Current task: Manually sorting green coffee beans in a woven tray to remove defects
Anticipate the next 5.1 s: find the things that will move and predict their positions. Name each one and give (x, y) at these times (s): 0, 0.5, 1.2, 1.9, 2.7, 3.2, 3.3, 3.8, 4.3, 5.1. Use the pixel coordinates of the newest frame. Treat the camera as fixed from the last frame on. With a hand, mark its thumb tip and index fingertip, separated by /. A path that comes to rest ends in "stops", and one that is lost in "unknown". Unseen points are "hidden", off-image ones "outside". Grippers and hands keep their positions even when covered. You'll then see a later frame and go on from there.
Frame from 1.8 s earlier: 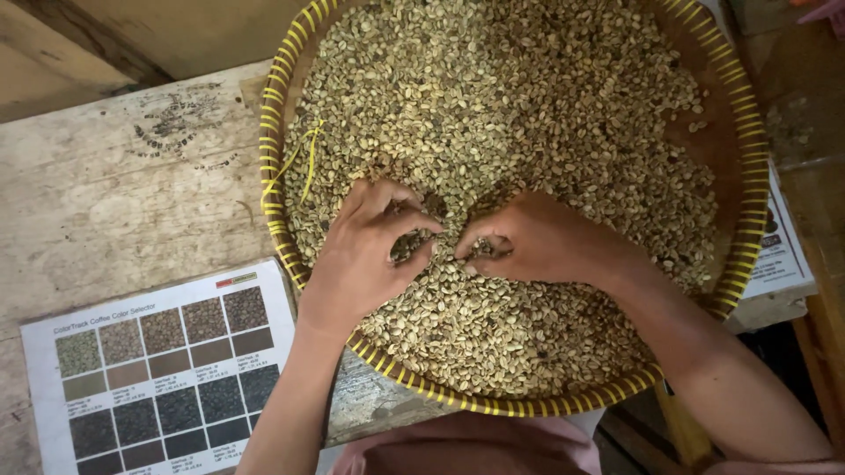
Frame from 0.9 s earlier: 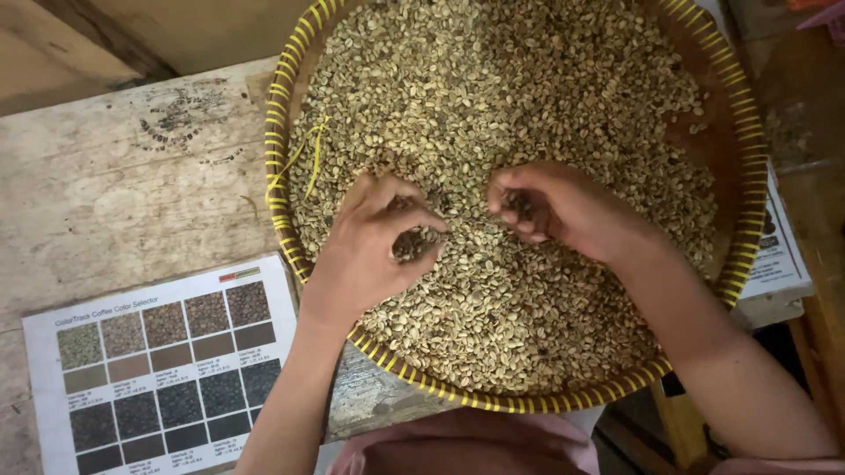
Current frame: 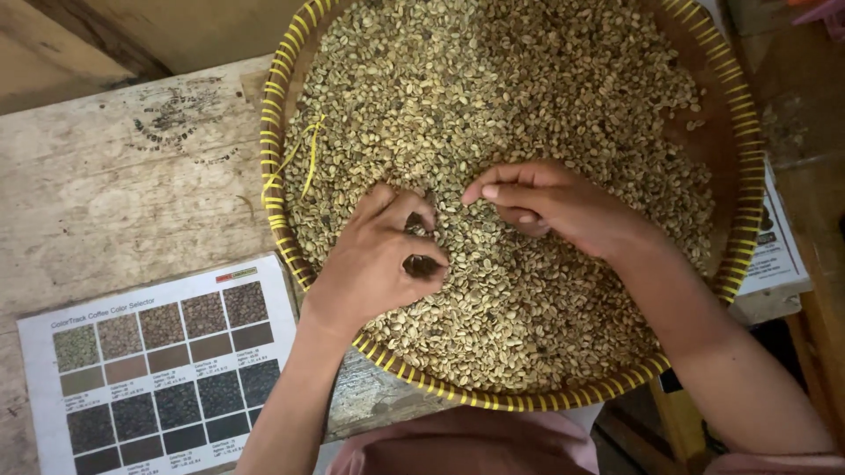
left hand: (448, 284)/(444, 265) (449, 281)/(449, 264) (397, 209)/(400, 209) (394, 209)/(398, 208) (392, 195)/(397, 204) (392, 197)/(403, 188) (393, 197)/(407, 188) (401, 206)/(412, 191) (405, 215)/(419, 198) (409, 216)/(416, 206)
right hand: (491, 194)/(467, 202) (490, 197)/(466, 205) (477, 197)/(464, 193) (492, 179)/(487, 155) (484, 187)/(473, 166) (508, 169)/(497, 154) (502, 166)/(493, 153) (485, 199)/(468, 179) (469, 209)/(444, 196) (450, 201)/(440, 194)

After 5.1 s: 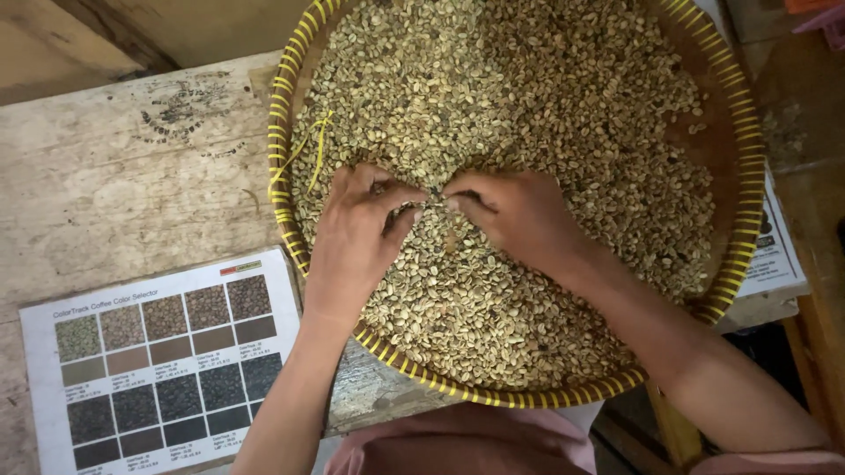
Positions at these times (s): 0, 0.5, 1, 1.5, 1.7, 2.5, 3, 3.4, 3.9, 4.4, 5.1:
small handful of green coffee beans: hidden hidden (500, 190) (524, 174) (525, 176) hidden hidden hidden hidden hidden hidden
left hand: (416, 212)/(424, 203) (413, 215)/(421, 200) (403, 198)/(406, 171) (434, 229)/(480, 215) (391, 202)/(441, 182) (419, 212)/(431, 196) (411, 204)/(417, 189) (397, 196)/(410, 174) (409, 197)/(412, 170) (397, 198)/(411, 170) (426, 211)/(418, 169)
right hand: (456, 198)/(447, 191) (478, 182)/(455, 189) (488, 154)/(465, 168) (517, 137)/(489, 135) (514, 141)/(486, 134) (538, 113)/(533, 163) (479, 165)/(508, 192) (448, 264)/(483, 253) (472, 256)/(516, 238) (423, 259)/(443, 237) (472, 209)/(504, 210)

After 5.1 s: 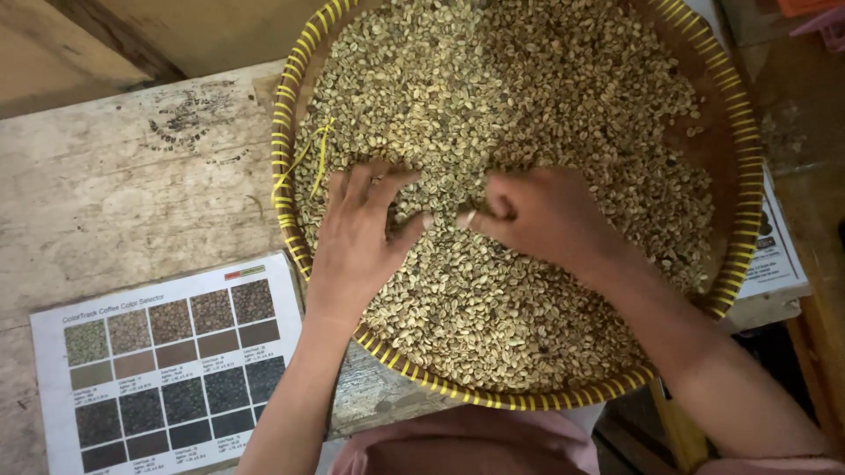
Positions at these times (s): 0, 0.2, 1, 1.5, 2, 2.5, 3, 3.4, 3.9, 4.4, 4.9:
left hand: (426, 217)/(418, 175) (418, 221)/(415, 184) (425, 234)/(419, 183) (409, 217)/(415, 182) (410, 213)/(411, 182) (410, 215)/(413, 184) (416, 212)/(416, 182) (421, 225)/(420, 181) (420, 219)/(418, 186) (419, 220)/(426, 209) (422, 222)/(426, 217)
right hand: (471, 214)/(503, 215) (455, 264)/(479, 243) (449, 264)/(442, 257) (454, 240)/(446, 239) (447, 262)/(442, 264) (449, 258)/(442, 255) (514, 154)/(512, 177) (518, 140)/(514, 157) (529, 147)/(505, 156) (512, 153)/(482, 162) (458, 222)/(446, 205)

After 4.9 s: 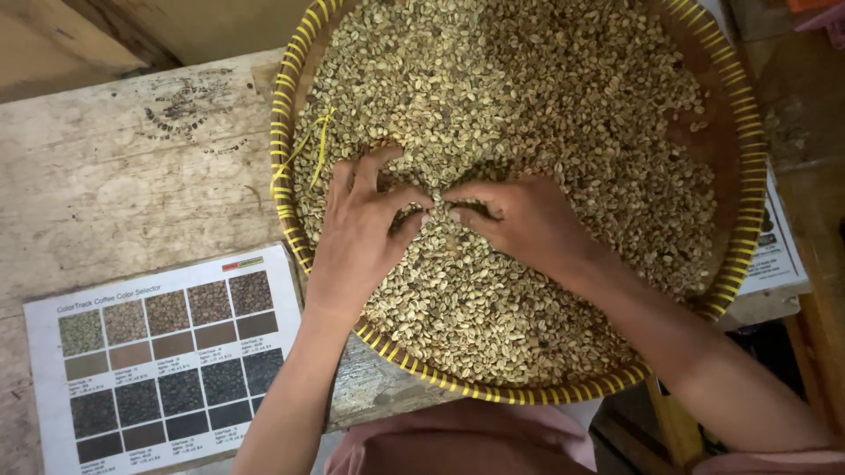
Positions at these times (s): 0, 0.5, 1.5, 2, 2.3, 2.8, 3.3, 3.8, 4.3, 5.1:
small handful of green coffee beans: hidden hidden (505, 207) (484, 220) (485, 217) (491, 190) (509, 187) (526, 183) (543, 179) (537, 183)
left hand: (423, 216)/(427, 210) (421, 218)/(428, 210) (429, 214)/(430, 210) (449, 220)/(448, 211) (415, 199)/(423, 187) (419, 202)/(422, 186) (420, 202)/(425, 192) (451, 242)/(456, 237) (462, 259)/(463, 249) (458, 262)/(452, 249)
right hand: (460, 216)/(447, 199) (463, 212)/(452, 199) (487, 174)/(470, 202) (471, 175)/(439, 200) (469, 191)/(427, 193) (496, 191)/(452, 157) (549, 118)/(518, 118) (564, 113)/(512, 105) (527, 144)/(473, 144) (524, 148)/(471, 150)

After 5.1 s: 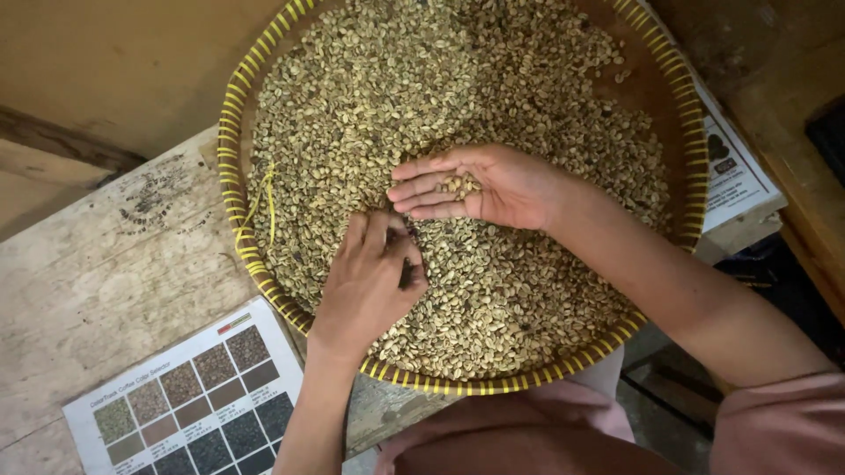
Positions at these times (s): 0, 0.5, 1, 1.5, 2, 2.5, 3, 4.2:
left hand: (417, 275)/(410, 263) (414, 271)/(410, 264) (388, 240)/(383, 247) (389, 240)/(395, 238) (368, 237)/(365, 224) (358, 242)/(381, 226) (327, 215)/(345, 205) (319, 218)/(329, 204)
right hand: (432, 159)/(394, 171) (431, 159)/(393, 174) (425, 162)/(390, 175) (428, 162)/(393, 176) (428, 184)/(424, 196) (404, 220)/(396, 211) (383, 267)/(374, 253) (375, 286)/(361, 286)

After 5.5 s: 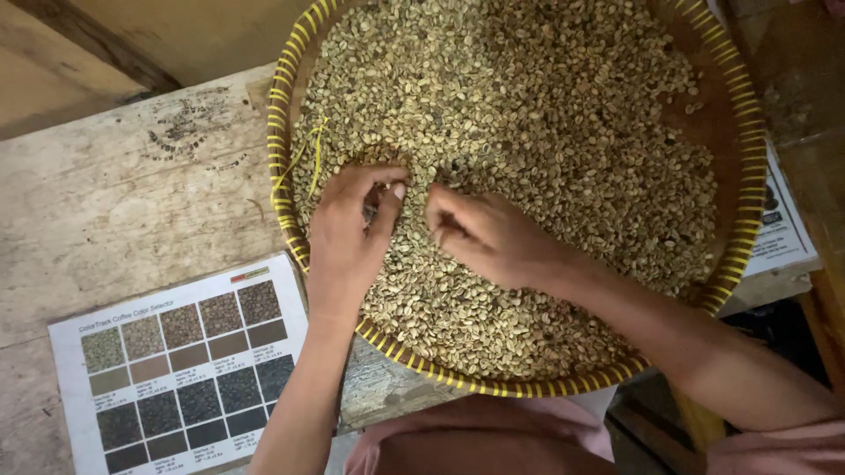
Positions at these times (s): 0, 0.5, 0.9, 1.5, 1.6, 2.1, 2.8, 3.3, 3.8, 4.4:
small handful of green coffee beans: hidden hidden hidden hidden hidden (583, 148) outside outside outside outside
left hand: (395, 190)/(404, 176) (436, 231)/(446, 201) (426, 214)/(441, 205) (405, 193)/(422, 177) (409, 193)/(426, 175) (425, 194)/(433, 174) (431, 209)/(436, 177) (434, 216)/(436, 184) stops
right hand: (440, 229)/(428, 227) (512, 124)/(518, 155) (547, 103)/(540, 113) (459, 189)/(441, 176) (487, 158)/(463, 154) (587, 99)/(533, 93) outside outside outside outside

